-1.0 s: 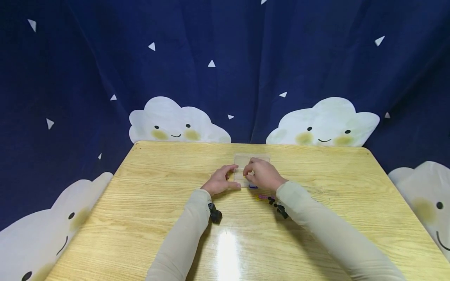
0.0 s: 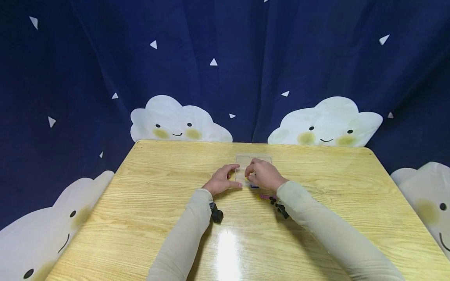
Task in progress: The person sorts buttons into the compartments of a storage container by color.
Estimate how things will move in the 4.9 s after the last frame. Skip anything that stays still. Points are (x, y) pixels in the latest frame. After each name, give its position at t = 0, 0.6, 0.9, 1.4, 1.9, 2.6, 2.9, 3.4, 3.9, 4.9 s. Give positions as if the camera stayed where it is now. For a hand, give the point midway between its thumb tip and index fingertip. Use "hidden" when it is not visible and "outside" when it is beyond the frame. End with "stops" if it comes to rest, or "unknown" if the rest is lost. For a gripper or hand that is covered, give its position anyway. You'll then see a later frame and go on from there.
right hand: (248, 177) (247, 177) (250, 176) (256, 175) (257, 175) (267, 186) (275, 194) stops

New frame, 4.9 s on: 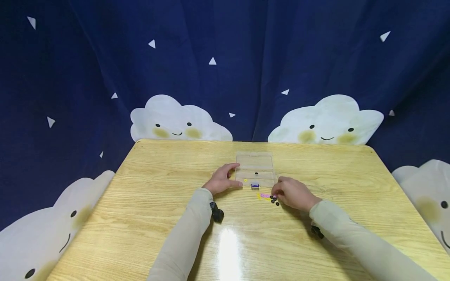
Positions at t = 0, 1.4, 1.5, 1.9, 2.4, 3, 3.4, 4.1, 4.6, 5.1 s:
pink button: (274, 195) (275, 195) (275, 195) (275, 194) (276, 195) (280, 193) (282, 186) (284, 181) (281, 176) (275, 170)
right hand: (277, 196) (278, 196) (279, 196) (279, 196) (278, 196) (283, 192) (285, 186) (287, 181) (284, 177) (277, 170)

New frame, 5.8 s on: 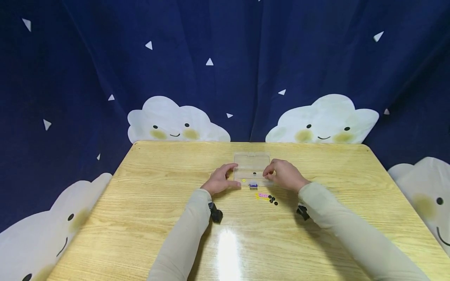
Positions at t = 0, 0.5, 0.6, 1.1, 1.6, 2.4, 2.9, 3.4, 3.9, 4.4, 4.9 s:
right hand: (267, 177) (266, 178) (265, 179) (264, 179) (265, 177) (276, 175) (281, 176) (281, 179) (280, 194) (272, 196) (265, 196)

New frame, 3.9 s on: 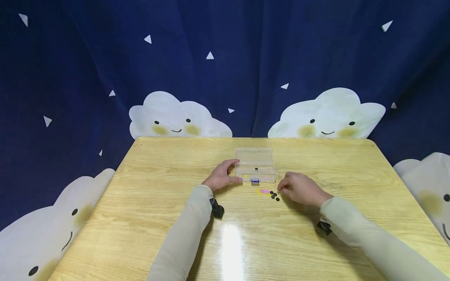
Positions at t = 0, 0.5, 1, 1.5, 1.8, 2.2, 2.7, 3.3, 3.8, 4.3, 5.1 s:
pink button: (267, 191) (267, 191) (267, 191) hidden hidden hidden hidden (267, 192) (269, 189) (275, 179) (280, 172)
right hand: (282, 190) (274, 193) (267, 193) (266, 192) (268, 193) (267, 191) (267, 191) (269, 192) (271, 189) (278, 179) (283, 173)

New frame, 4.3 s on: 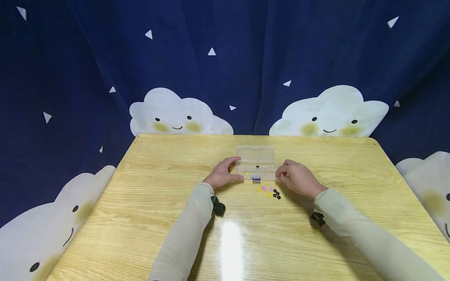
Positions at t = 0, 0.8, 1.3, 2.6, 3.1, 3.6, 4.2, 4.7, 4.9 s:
pink button: (276, 177) (282, 171) (282, 169) (274, 169) (271, 171) (270, 172) (269, 172) (269, 174) (269, 176)
right hand: (279, 177) (285, 171) (286, 170) (276, 169) stops

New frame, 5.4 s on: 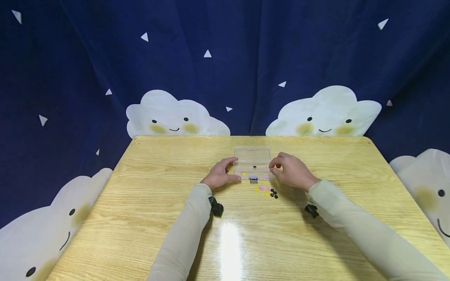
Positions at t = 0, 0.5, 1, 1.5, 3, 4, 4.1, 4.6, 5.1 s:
black button: (275, 193) (275, 193) (275, 193) (275, 193) (275, 193) (275, 193) (275, 193) (278, 188) (282, 181)
right hand: (272, 169) (276, 171) (277, 175) (280, 186) (277, 193) (280, 193) (279, 193) (282, 189) (286, 183)

